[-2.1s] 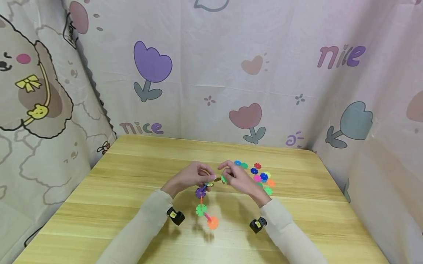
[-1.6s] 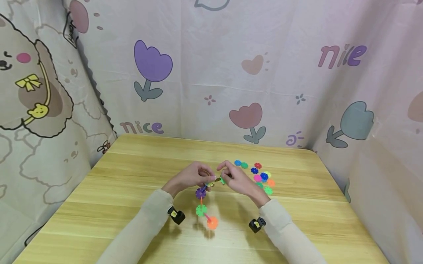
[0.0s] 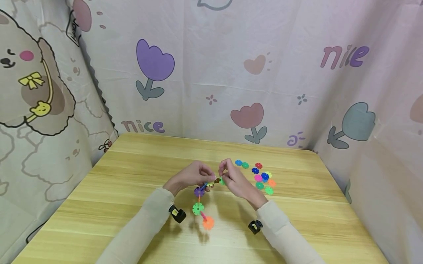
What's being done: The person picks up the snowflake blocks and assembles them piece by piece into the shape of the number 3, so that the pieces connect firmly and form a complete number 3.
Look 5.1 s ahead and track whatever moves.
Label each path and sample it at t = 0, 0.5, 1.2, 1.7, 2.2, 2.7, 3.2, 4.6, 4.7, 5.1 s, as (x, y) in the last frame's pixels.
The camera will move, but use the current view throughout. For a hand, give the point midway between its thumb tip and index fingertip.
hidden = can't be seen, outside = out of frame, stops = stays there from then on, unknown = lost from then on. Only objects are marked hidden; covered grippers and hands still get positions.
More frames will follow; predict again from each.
multicolored snowflake block chain: (200, 191) (197, 193) (199, 200) (200, 195) (203, 194) (203, 199) (210, 209) (201, 206) stops
teal green snowflake block: hidden (228, 174) (232, 174) (224, 171) (224, 169) (222, 174) (219, 178) (214, 179) stops
left hand: (211, 182) (207, 181) (212, 184) (210, 174) (210, 172) (210, 178) (211, 181) (206, 180) stops
right hand: (217, 174) (217, 178) (219, 179) (216, 176) (218, 174) (216, 175) (214, 176) (244, 179) (245, 180) (250, 183)

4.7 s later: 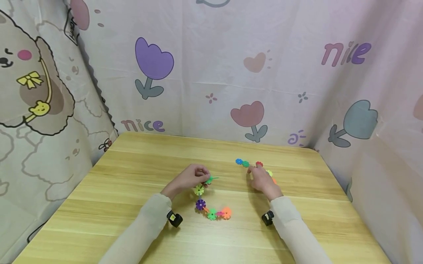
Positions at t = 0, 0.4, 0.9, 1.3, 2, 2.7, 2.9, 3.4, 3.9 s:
multicolored snowflake block chain: (201, 205) (199, 204) (198, 203) (199, 201) (200, 200) (200, 203) (201, 202) (198, 199) (197, 186)
teal green snowflake block: hidden hidden (252, 188) (230, 178) (224, 178) (223, 181) stops
right hand: (246, 179) (250, 182) (246, 186) (226, 177) (221, 177) (220, 180) (220, 180) (220, 179) (223, 182)

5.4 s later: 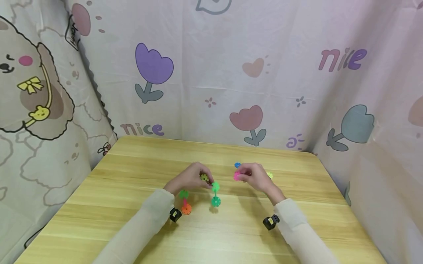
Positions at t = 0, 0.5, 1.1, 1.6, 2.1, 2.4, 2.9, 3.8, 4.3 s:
pink snowflake block: (237, 176) (222, 183) (222, 186) (220, 185) (216, 184) (215, 184) (215, 183) (216, 183) hidden
dark blue snowflake block: (266, 178) (266, 178) (266, 178) (266, 178) (266, 177) (265, 180) (256, 178) (221, 180) (221, 180)
right hand: (232, 178) (217, 186) (217, 189) (225, 182) (257, 178) (260, 182) (250, 177) (216, 179) (218, 181)

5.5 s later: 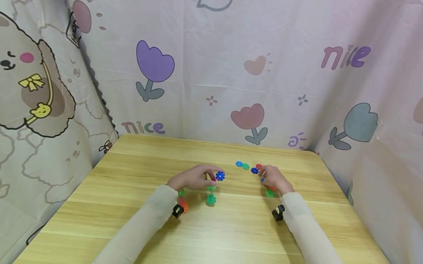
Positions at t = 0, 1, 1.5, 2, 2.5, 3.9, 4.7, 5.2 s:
dark blue snowflake block: (220, 176) (220, 177) (220, 176) (222, 175) (221, 175) (213, 172) stops
light blue snowflake block: (262, 179) (243, 172) (228, 174) (228, 174) (228, 173) (220, 170) stops
dark blue snowflake block: (254, 171) (254, 171) (254, 171) (254, 171) (254, 171) (253, 172) (234, 169) (225, 171)
left hand: (217, 180) (217, 181) (217, 180) (218, 179) (219, 178) (215, 175) stops
right hand: (258, 181) (238, 171) (226, 176) (224, 176) (224, 175) (249, 173) (230, 167) (220, 168)

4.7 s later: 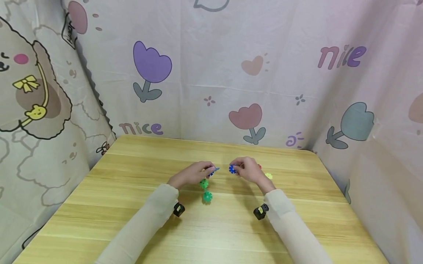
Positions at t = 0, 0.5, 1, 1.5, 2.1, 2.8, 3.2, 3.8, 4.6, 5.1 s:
multicolored snowflake block chain: (188, 186) (188, 186) (187, 186) (183, 187) (182, 192) (182, 193) (184, 192) stops
teal green snowflake block: (208, 197) (207, 198) (204, 199) (208, 201) (215, 195) (214, 196) (216, 193) stops
dark blue snowflake block: (233, 169) (223, 171) (221, 172) (222, 171) (220, 163) (218, 164) (217, 160) stops
teal green snowflake block: (244, 166) (244, 166) (244, 166) (244, 166) (244, 166) (242, 168) (240, 168) (230, 158) (228, 160) (227, 160)
left hand: (209, 173) (211, 175) (210, 176) (212, 178) (215, 164) (214, 164) (214, 160) stops
right hand: (228, 167) (218, 169) (217, 170) (219, 167) (236, 166) (238, 170) (236, 166) (226, 159) (226, 161) (224, 162)

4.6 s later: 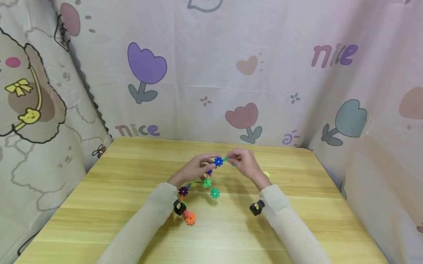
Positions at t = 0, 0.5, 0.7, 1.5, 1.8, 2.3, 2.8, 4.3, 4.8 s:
multicolored snowflake block chain: (183, 191) (183, 192) (184, 192) (186, 200) (185, 198) (186, 198) (187, 201) (194, 200) (192, 203)
teal green snowflake block: (215, 194) (215, 193) (216, 194) (216, 193) (215, 190) (215, 190) (216, 190) (222, 185) (221, 186)
dark blue snowflake block: (208, 172) (208, 172) (209, 172) (202, 173) stops
dark blue snowflake block: (218, 161) (217, 160) (217, 161) (208, 160) (207, 158) stops
teal green snowflake block: (225, 159) (224, 160) (224, 161) (215, 159) (214, 157) (213, 156) stops
light blue snowflake block: (234, 164) (234, 164) (234, 164) (234, 164) (234, 164) (234, 168) (234, 169) (219, 150) (217, 152)
right hand: (223, 160) (221, 162) (221, 162) (226, 161) (228, 165) (229, 170) (229, 169) (216, 147) (213, 150)

